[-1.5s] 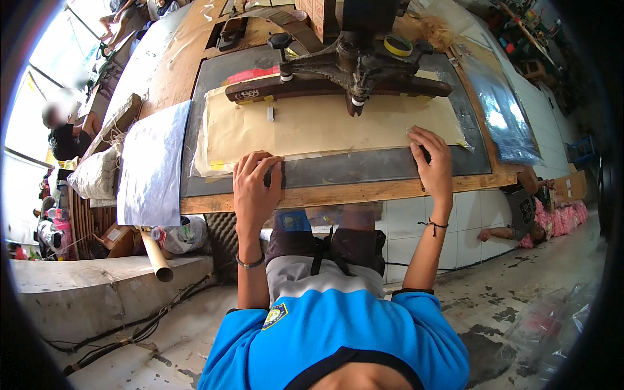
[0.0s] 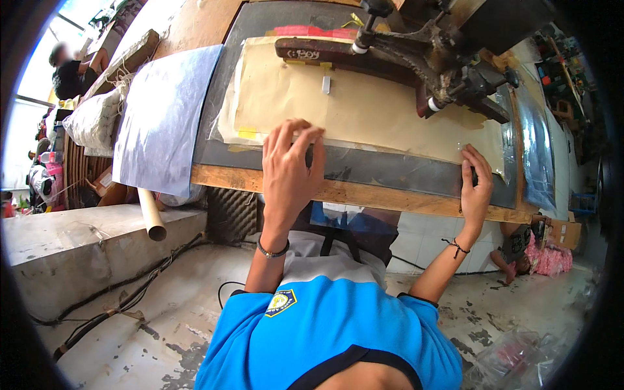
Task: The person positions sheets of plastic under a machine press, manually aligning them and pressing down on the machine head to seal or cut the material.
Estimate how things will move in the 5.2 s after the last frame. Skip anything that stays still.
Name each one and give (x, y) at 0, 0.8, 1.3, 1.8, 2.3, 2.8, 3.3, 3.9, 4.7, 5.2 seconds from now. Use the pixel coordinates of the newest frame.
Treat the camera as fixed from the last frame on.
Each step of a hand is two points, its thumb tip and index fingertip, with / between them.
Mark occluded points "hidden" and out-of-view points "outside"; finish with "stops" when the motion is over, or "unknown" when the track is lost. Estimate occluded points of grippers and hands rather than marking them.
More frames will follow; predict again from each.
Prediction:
clear plastic sheet: (385, 174) (365, 172) (374, 181) (394, 176) (389, 174) (392, 168) (389, 168) (385, 169) (367, 168) (367, 167)
left hand: (317, 144)/(318, 131) (328, 140)/(319, 115) (352, 165)/(351, 134) (375, 160)/(395, 126) (381, 161)/(398, 130) (387, 149)/(394, 116) (379, 171)/(387, 135) (380, 180)/(373, 140) (336, 147)/(337, 134) (344, 167)/(366, 137)
right hand: (465, 160)/(464, 151) (384, 162)/(403, 127) (388, 220)/(389, 183) (396, 207)/(395, 155) (414, 202)/(409, 155) (421, 180)/(417, 142) (399, 180)/(406, 133) (395, 199)/(414, 159) (428, 156)/(426, 151) (384, 166)/(375, 143)

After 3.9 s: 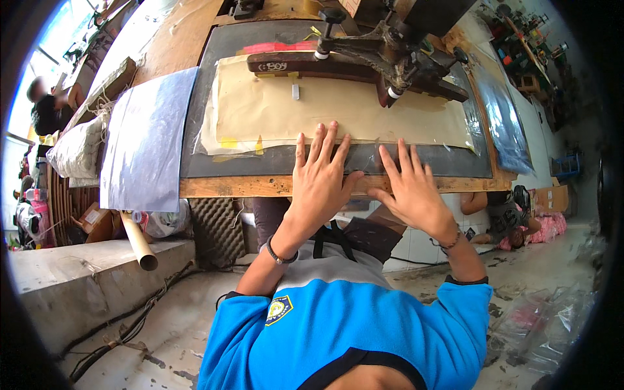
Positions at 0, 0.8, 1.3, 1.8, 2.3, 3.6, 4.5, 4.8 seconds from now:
clear plastic sheet: (361, 161) (344, 162) (344, 162) (349, 160) (358, 155) (358, 157) (359, 161) (362, 163)
left hand: (358, 172)/(345, 136) (312, 147)/(312, 134) (322, 165)/(339, 134) (289, 175)/(279, 137) (349, 141)/(336, 102) (347, 139)/(331, 97) (330, 155)/(316, 120) (323, 160)/(312, 126)
right hand: (375, 188)/(386, 148) (399, 143)/(396, 139) (359, 158)/(348, 139) (410, 162)/(417, 130) (396, 151)/(402, 121) (379, 134)/(386, 107) (415, 155)/(418, 130) (417, 156)/(420, 133)

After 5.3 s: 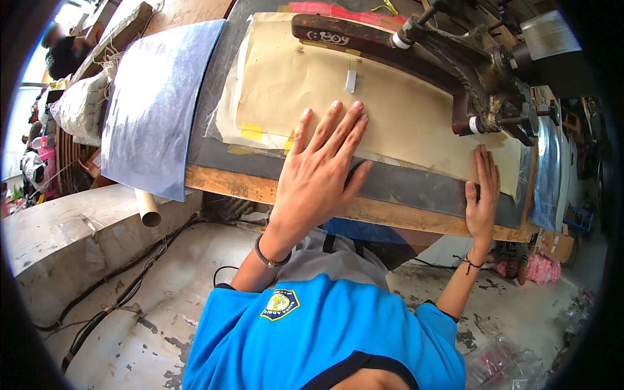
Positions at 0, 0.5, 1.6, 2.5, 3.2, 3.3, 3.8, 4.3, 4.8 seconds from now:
clear plastic sheet: (405, 183) (408, 182) (400, 174) (403, 177) (402, 177) (401, 173) (405, 165) (407, 168) (407, 171)
left hand: (362, 162)/(363, 115) (352, 148)/(356, 109) (359, 155)/(358, 113) (348, 170)/(346, 128) (335, 156)/(339, 136) (337, 154)/(341, 131) (344, 149)/(342, 122) (353, 166)/(348, 122) (349, 165)/(349, 123)
right hand: (466, 179)/(477, 150) (469, 184)/(478, 159) (472, 177)/(477, 162) (476, 181)/(479, 164) (464, 187)/(474, 164) (465, 184)/(474, 162) stops

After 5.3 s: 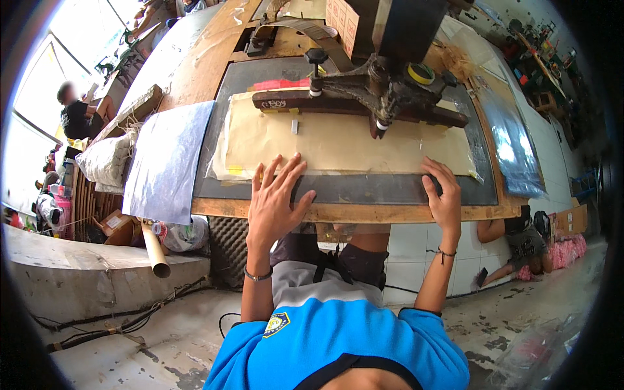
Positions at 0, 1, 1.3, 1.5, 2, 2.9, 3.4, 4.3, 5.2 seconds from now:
left hand: (309, 194)/(303, 163) (294, 183)/(292, 173) stops

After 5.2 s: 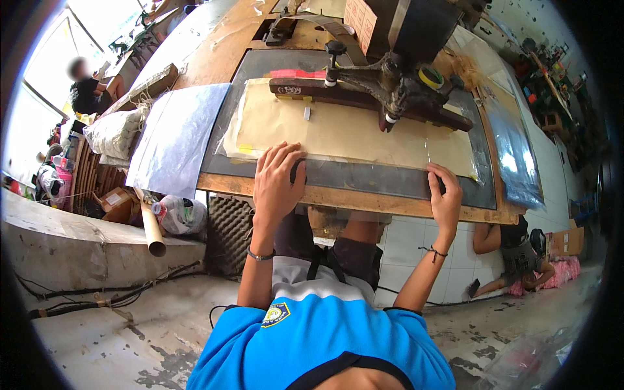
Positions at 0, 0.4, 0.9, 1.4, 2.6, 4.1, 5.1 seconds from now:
clear plastic sheet: (363, 177) (363, 177) (356, 178) (349, 176) (376, 209) (372, 189) (366, 191)
left hand: (301, 164)/(301, 153) (301, 167)/(302, 154) (304, 167)/(305, 153) (305, 165)/(305, 151) (345, 212)/(344, 201) (347, 172)/(345, 140) (352, 236)/(345, 234)
right hand: (431, 173)/(430, 168) (431, 173)/(431, 169) (395, 171)/(401, 155) (356, 158)/(376, 128) (378, 192)/(377, 155) (371, 174)/(374, 146) (362, 191)/(368, 159)

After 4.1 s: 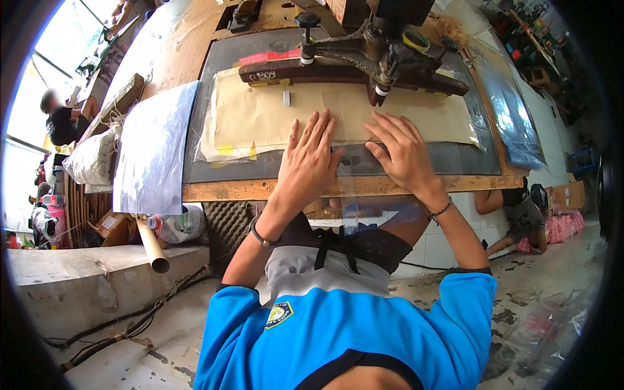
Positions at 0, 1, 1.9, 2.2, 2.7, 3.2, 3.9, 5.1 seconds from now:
clear plastic sheet: (371, 171) (364, 173) (376, 181) (373, 193) (328, 213) (343, 56) (535, 146) hidden
left hand: (340, 155)/(333, 121) (356, 223)/(348, 221) (345, 217)/(352, 207) (347, 240)/(355, 237) (269, 220)/(269, 216) (237, 23)/(250, 43) (218, 156)/(217, 158) (193, 147)/(177, 136)
right hand: (366, 154)/(366, 124) (360, 175)/(361, 138) (365, 275)/(356, 261) (369, 231)/(355, 214) (352, 192)/(357, 178) (452, 102)/(438, 76) (567, 144)/(562, 139) (510, 162)/(447, 97)

